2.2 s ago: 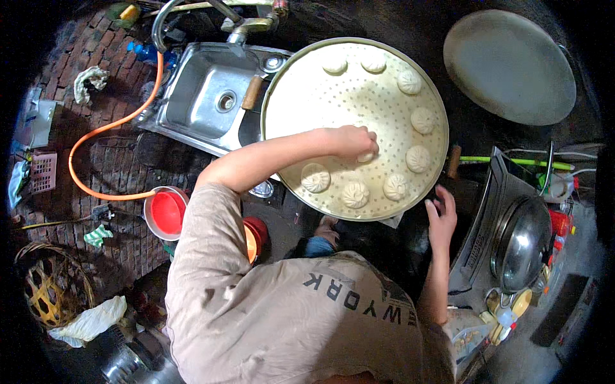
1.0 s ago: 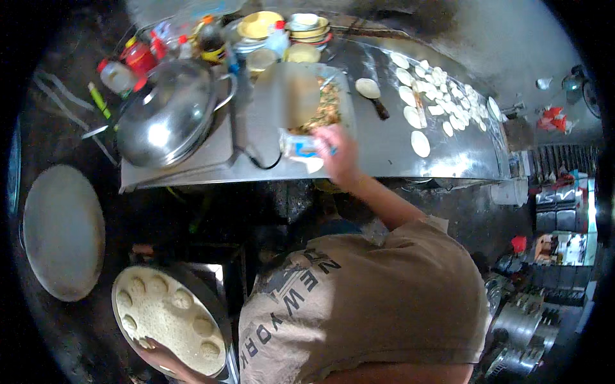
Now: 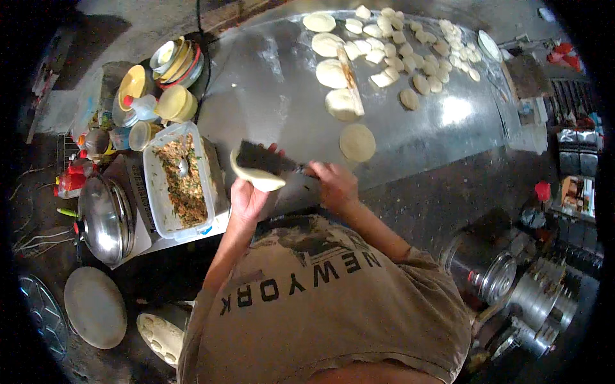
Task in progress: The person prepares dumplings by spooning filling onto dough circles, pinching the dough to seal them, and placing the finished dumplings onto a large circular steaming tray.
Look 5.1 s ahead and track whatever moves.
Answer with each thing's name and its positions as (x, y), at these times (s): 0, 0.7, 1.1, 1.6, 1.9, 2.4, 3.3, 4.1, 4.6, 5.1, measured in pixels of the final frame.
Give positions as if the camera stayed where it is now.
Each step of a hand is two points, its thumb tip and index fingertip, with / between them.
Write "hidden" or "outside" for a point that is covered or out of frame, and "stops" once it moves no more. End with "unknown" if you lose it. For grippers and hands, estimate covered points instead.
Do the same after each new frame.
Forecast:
round dough wrapper (dumpling): (256, 175) (162, 206) (165, 264) (190, 264) (186, 259) (183, 263) (164, 213) (167, 216) (169, 217) (154, 244)
round dough wrapper: (357, 143) (343, 153) (250, 168) stops
dark-handled metal scraper: (283, 164) (361, 175) (301, 157) stops
metal spoon: (184, 166) (184, 166) (184, 166) (178, 151) (191, 170) (215, 202) (171, 185) (168, 214) (164, 178) (183, 174)
left hand: (243, 165)/(260, 146) (134, 237)/(142, 196) (164, 272)/(158, 258) (187, 269)/(186, 257) (183, 265)/(182, 252) (177, 270)/(178, 256) (143, 226)/(150, 201) (156, 225)/(155, 210) (158, 226)/(156, 212) (149, 248)/(147, 236)
right hand: (321, 182)/(316, 166) (362, 181)/(362, 175) (247, 132)/(241, 122) (190, 135)/(193, 134) (210, 157)/(213, 154) (216, 184)/(218, 182) (205, 175)/(180, 178) (200, 198)/(180, 201) (179, 197)/(179, 195) (194, 144)/(194, 144)

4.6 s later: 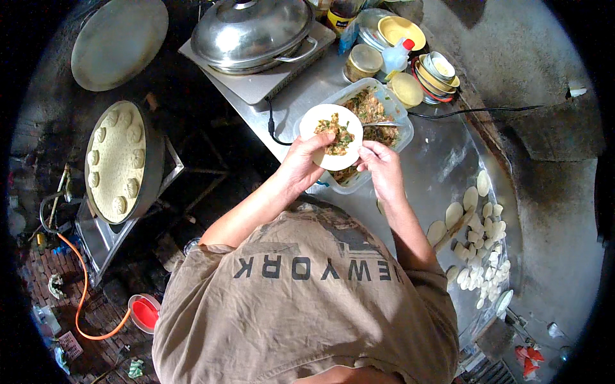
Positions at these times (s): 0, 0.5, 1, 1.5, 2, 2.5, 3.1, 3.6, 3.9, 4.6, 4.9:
round dough wrapper (dumpling): (332, 136) (290, 124) (266, 142) (271, 140) (302, 134) (317, 144) (330, 155) (338, 159) (340, 161) (341, 141) (349, 138)
metal spoon: (375, 125) (353, 124) (345, 156) (346, 161) (353, 124) (348, 121) (348, 121) (348, 121) (348, 121) hidden hidden
left hand: (331, 134)/(337, 122) (288, 121)/(291, 109) (251, 140)/(262, 126) (250, 132)/(267, 123) (289, 122)/(306, 114) (324, 146)/(321, 127) (338, 151)/(341, 135) (351, 162)/(359, 147) (351, 169)/(362, 156) (328, 133)/(352, 120) (352, 134)/(362, 126)
right hand: (362, 148)/(358, 143) (384, 127)/(382, 127) (370, 164)/(369, 164) (378, 170)/(375, 169) (380, 161)/(374, 142) (345, 144)/(347, 139) (351, 145)/(354, 141) (358, 141)/(363, 134) (361, 139)/(364, 133) (366, 140)/(370, 134) (364, 135)/(368, 127)

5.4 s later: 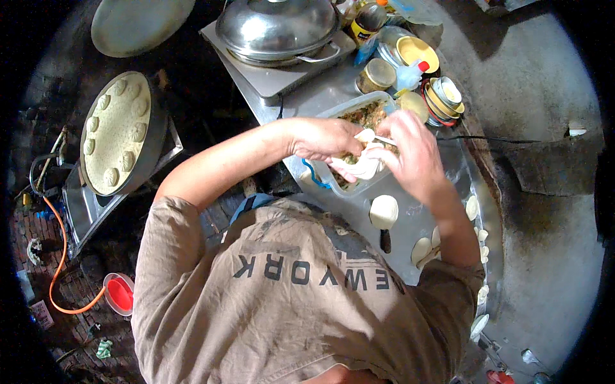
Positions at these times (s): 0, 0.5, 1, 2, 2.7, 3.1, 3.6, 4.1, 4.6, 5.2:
round dough wrapper (dumpling): (365, 154) (358, 142) (364, 145) (354, 157) (349, 160) (330, 148) (236, 164) (112, 173) (86, 165) (96, 161)
left hand: (365, 157)/(376, 155) (358, 136)/(369, 127) (365, 128)/(380, 127) (355, 110)/(376, 134) (359, 132)/(368, 143) (311, 104)/(346, 126) (233, 138)/(250, 140) (105, 174)/(121, 157) (90, 171)/(86, 166) (103, 163)/(96, 160)
right hand: (372, 151)/(381, 140) (371, 147)/(377, 139) (377, 138)/(386, 128) (366, 148)/(376, 141) (369, 160)/(368, 154) (347, 153)/(355, 150) (245, 163)/(244, 153) (117, 183)/(110, 167) (96, 160)/(87, 149) (152, 99)/(151, 92)

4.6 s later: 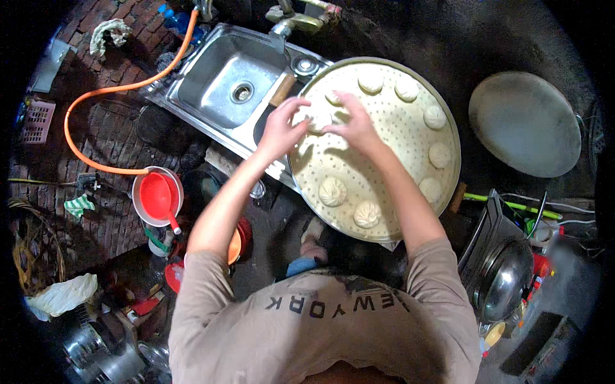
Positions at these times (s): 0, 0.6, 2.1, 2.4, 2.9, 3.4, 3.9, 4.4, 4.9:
pleated dumpling: (435, 117) (435, 117) (436, 114) (444, 106) (432, 114) stops
pleated dumpling: (439, 155) (439, 155) (439, 155) (439, 155) (439, 155) (462, 148) (438, 145) stops
pleated dumpling: (430, 189) (430, 189) (430, 189) (430, 189) (430, 189) (430, 189) (430, 189) (428, 190) (440, 177)
left hand: (306, 125)/(307, 107) (320, 127)/(315, 106) (321, 207)/(325, 186) (316, 208)/(319, 186) (318, 210)/(322, 188) (322, 213)/(327, 191) (331, 223)/(337, 202) (375, 260)/(381, 246) (377, 254)/(379, 239)
right hand: (328, 130)/(335, 98) (443, 217)/(450, 208) (429, 121)/(436, 105) (436, 110)/(444, 98) (433, 133)/(446, 114) (449, 146)/(457, 138) (429, 157)/(439, 134) (423, 183)/(433, 163) (433, 177)/(444, 167)

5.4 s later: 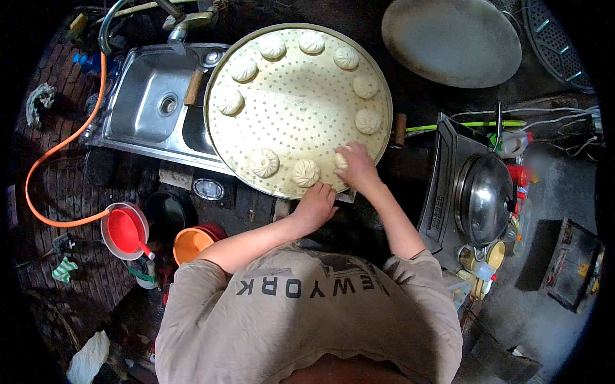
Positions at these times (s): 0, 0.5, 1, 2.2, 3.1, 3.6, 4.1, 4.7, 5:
round dough wrapper: hidden hidden hidden hidden (425, 337) (414, 331) (422, 353) (459, 324) (445, 302)
dark-handled metal scraper: hidden hidden hidden hidden (415, 349) (398, 338) (412, 359) (384, 348) (393, 347)
pleated dumpling: (343, 159) (348, 152) (350, 153) (348, 151) hidden hidden hidden hidden (367, 173)
pleated dumpling: (263, 162) (263, 162) (263, 162) (269, 159) hidden hidden hidden hidden (300, 197)
left hand: (334, 209)/(331, 196) (330, 211)/(329, 198) (301, 205)/(289, 194) (274, 166)/(267, 145) (405, 214)/(415, 199) (416, 336)/(421, 333) (425, 341)/(420, 338) (468, 309)/(469, 308) (438, 289)/(440, 277)
right hand: (340, 171)/(340, 150) (330, 163)/(344, 140) (303, 178)/(314, 157) (340, 160)/(354, 138) (407, 321)/(418, 323) (389, 333)/(392, 330) (395, 359)/(399, 360) (384, 346)/(383, 343) (436, 325)/(439, 323)

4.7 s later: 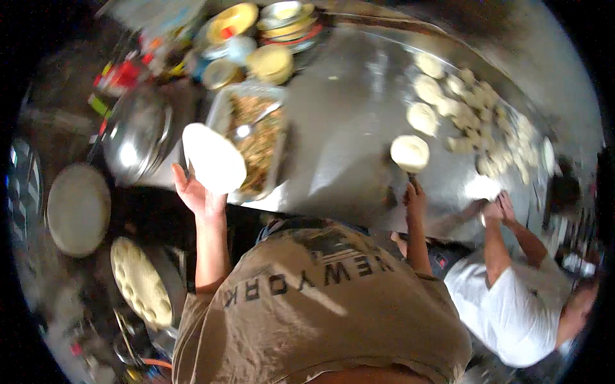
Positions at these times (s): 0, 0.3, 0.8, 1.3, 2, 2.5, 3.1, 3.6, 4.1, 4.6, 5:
round dough wrapper: (213, 158) (183, 209) (192, 217) (190, 212) (201, 166) (196, 184) (183, 199) (179, 214) (193, 200) (195, 192) (190, 194)
round dough wrapper: (409, 153) (379, 162) stops
dark-handled metal scraper: (413, 180) (369, 197) stops
metal spoon: (247, 128) (247, 128) (239, 103) (237, 163) (221, 146) (212, 170) (215, 141) (258, 169) (243, 159) (227, 171) (237, 149)
left hand: (172, 170)/(194, 138) (179, 216)/(183, 199) (189, 224)/(195, 208) (186, 218)/(194, 201) (190, 161)/(204, 143) (183, 172)/(197, 155) (188, 194)/(195, 179) (176, 216)/(183, 200) (179, 198)/(194, 182) (188, 181)/(199, 165) (189, 187)/(197, 168)
right hand: (408, 180)/(409, 176) (325, 121)/(323, 114) (263, 110)/(268, 110) (255, 163)/(256, 160) (255, 155)/(245, 147) (256, 160)/(231, 157) (253, 134)/(246, 132) (281, 168)/(285, 165) (273, 148)/(260, 147) (256, 167)/(234, 162) (255, 143)/(245, 133)

